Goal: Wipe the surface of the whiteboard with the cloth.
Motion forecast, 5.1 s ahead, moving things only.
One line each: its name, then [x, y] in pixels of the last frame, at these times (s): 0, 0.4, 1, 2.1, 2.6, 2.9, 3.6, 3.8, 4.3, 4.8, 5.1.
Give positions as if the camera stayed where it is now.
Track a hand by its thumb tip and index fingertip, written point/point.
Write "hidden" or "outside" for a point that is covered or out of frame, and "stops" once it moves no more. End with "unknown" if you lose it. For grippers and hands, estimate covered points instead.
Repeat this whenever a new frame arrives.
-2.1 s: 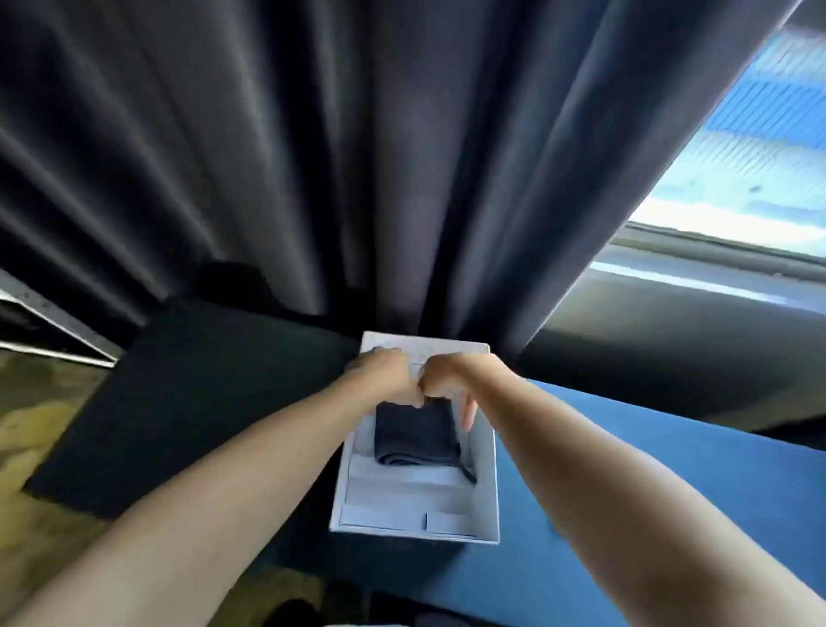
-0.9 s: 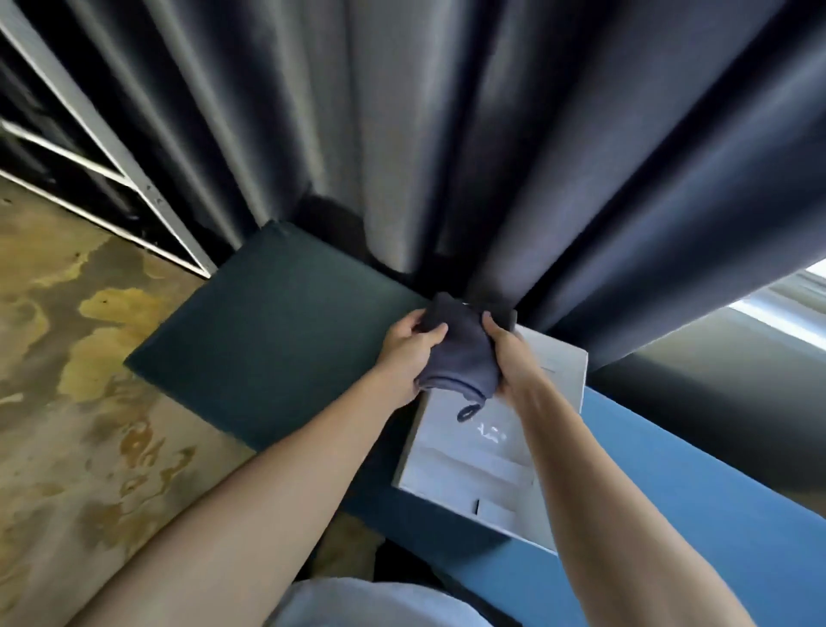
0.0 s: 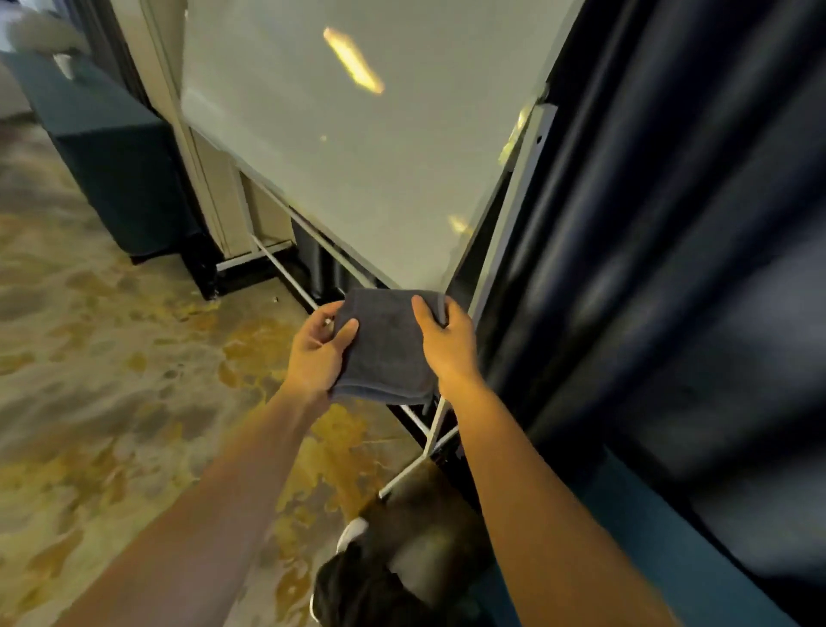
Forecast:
dark gray folded cloth: [387, 344] [438, 11] outside outside outside outside outside outside outside outside outside
left hand: [357, 321]/[360, 310] outside outside outside outside outside outside outside outside outside outside
right hand: [414, 294]/[412, 302] outside/[479, 3] outside outside outside outside outside outside outside outside outside

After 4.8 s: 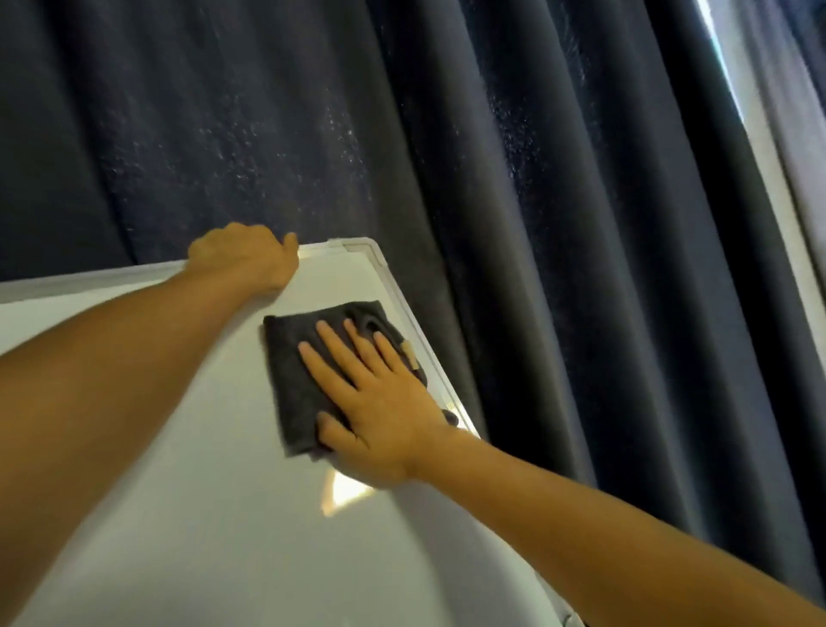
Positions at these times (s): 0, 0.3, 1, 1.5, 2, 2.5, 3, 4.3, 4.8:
dark gray folded cloth: [338, 375] [388, 410] outside outside outside outside outside outside outside
left hand: [291, 231]/[245, 241] [341, 249]/[286, 235] [583, 607]/[600, 574] [581, 594]/[586, 574] outside/[535, 616] outside/[541, 619] outside/[549, 607] outside unknown
right hand: [319, 400]/[316, 328] [353, 442]/[377, 365] outside outside outside outside outside outside unknown

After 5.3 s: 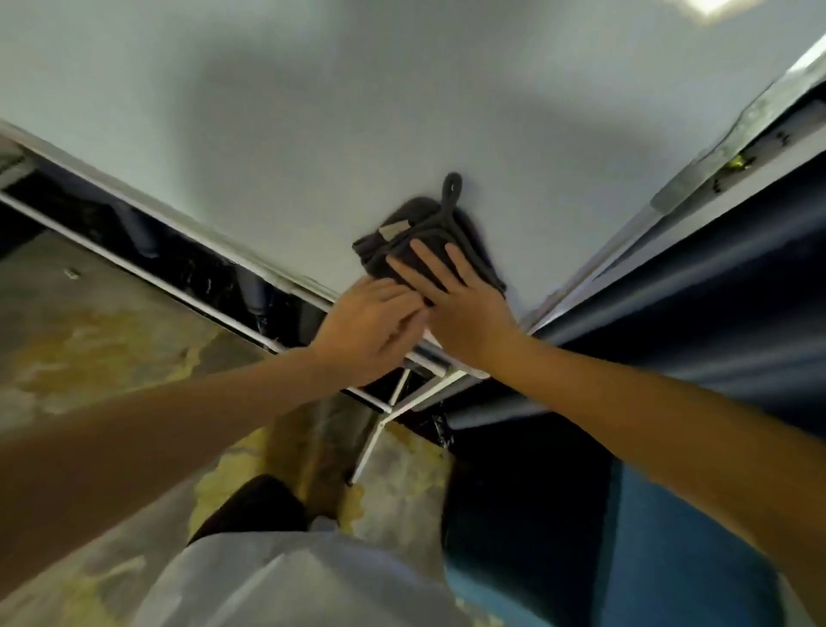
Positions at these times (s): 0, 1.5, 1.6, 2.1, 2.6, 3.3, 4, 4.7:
dark gray folded cloth: [426, 249] [283, 280] [302, 278] [222, 207] [60, 105] [29, 100] outside outside
left hand: [422, 315]/[408, 329] [362, 343]/[395, 333] [368, 341]/[408, 334] [339, 307]/[357, 305] [242, 260]/[269, 246] [136, 213]/[184, 193] outside outside
right hand: [441, 307]/[411, 284] [327, 326]/[281, 319] [335, 310]/[306, 319] [261, 252]/[222, 256] [104, 168]/[49, 148] [58, 136]/[50, 139] outside outside

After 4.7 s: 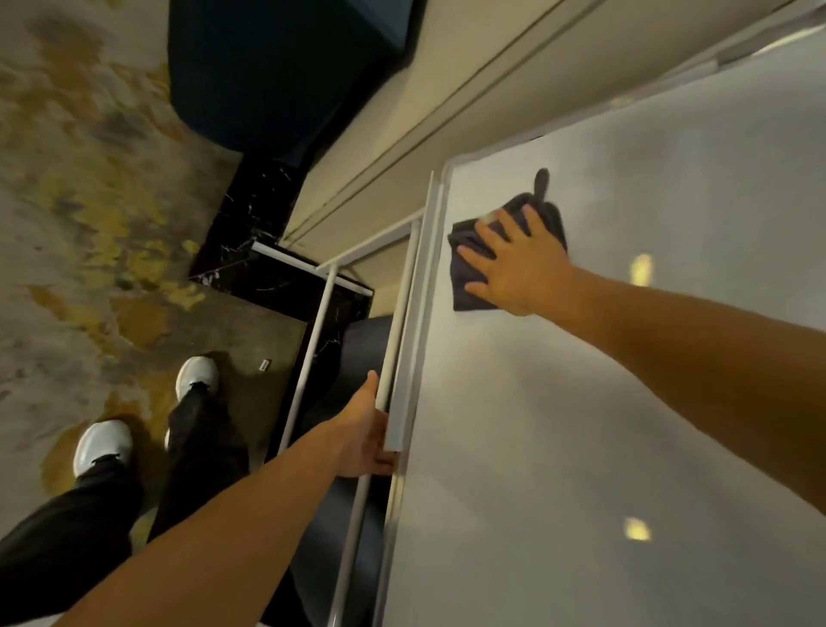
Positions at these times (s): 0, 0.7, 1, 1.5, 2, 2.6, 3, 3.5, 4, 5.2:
dark gray folded cloth: [503, 252] [458, 284] [491, 160] [538, 150] outside outside outside outside outside outside
left hand: [379, 370]/[424, 436] [405, 254]/[447, 302] [411, 222]/[443, 271] [471, 132]/[468, 162] [661, 78]/[633, 114] [688, 54]/[642, 111] [680, 56]/[646, 104] [689, 55]/[633, 106] outside outside
right hand: [470, 286]/[464, 244] [428, 327]/[418, 272] [452, 188]/[462, 142] [500, 173]/[512, 126] outside outside outside outside outside outside

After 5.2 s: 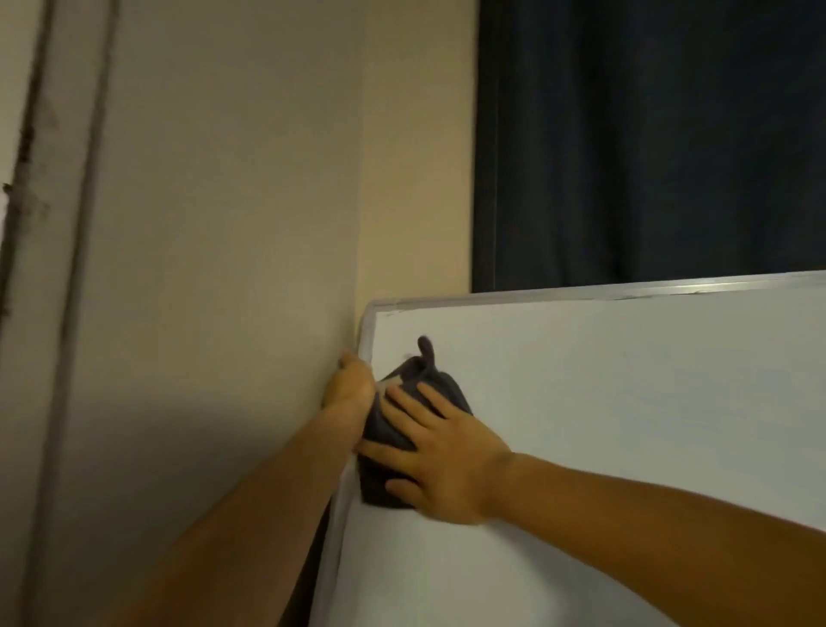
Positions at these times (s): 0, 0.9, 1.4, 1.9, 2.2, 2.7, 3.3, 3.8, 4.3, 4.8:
dark gray folded cloth: [410, 432] outside outside outside outside outside outside outside outside hidden
left hand: [346, 357]/[359, 377] [574, 267]/[528, 300] [677, 262]/[660, 281] [779, 250]/[739, 265] outside outside outside outside outside unknown
right hand: [383, 483]/[355, 441] [818, 279]/[820, 237] outside outside outside outside outside outside outside unknown

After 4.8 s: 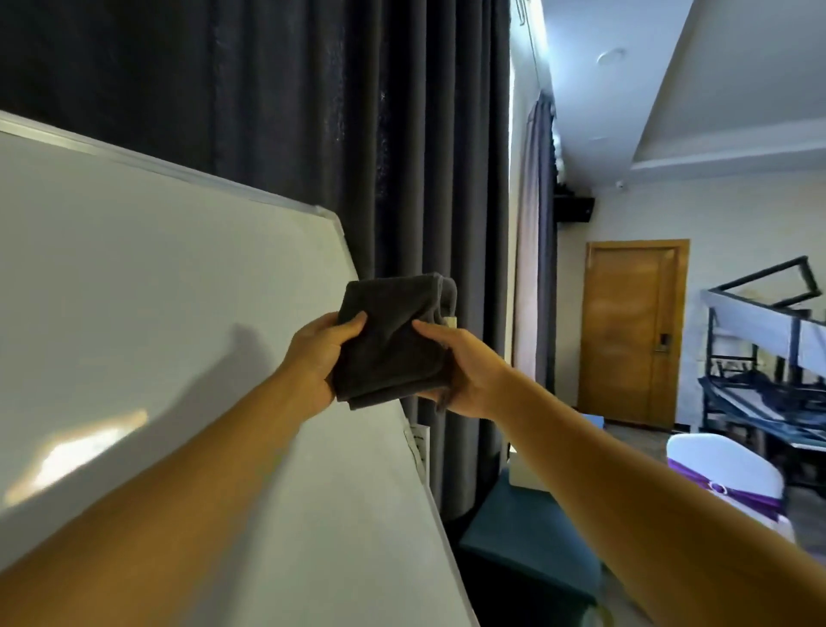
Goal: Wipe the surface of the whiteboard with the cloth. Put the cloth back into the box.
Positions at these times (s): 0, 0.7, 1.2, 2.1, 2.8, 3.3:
dark gray folded cloth: [394, 340] [694, 485] [660, 454] [557, 434] [543, 462] [536, 466]
left hand: [368, 314]/[371, 319] [663, 452]/[652, 450] [637, 431]/[636, 436] [543, 432]/[544, 435] [535, 463]/[537, 468] [548, 473]/[535, 469]
right hand: [408, 330]/[403, 335] [710, 469]/[686, 490] [679, 448]/[674, 453] [557, 424]/[565, 428] [537, 455]/[538, 455] [551, 468]/[541, 473]

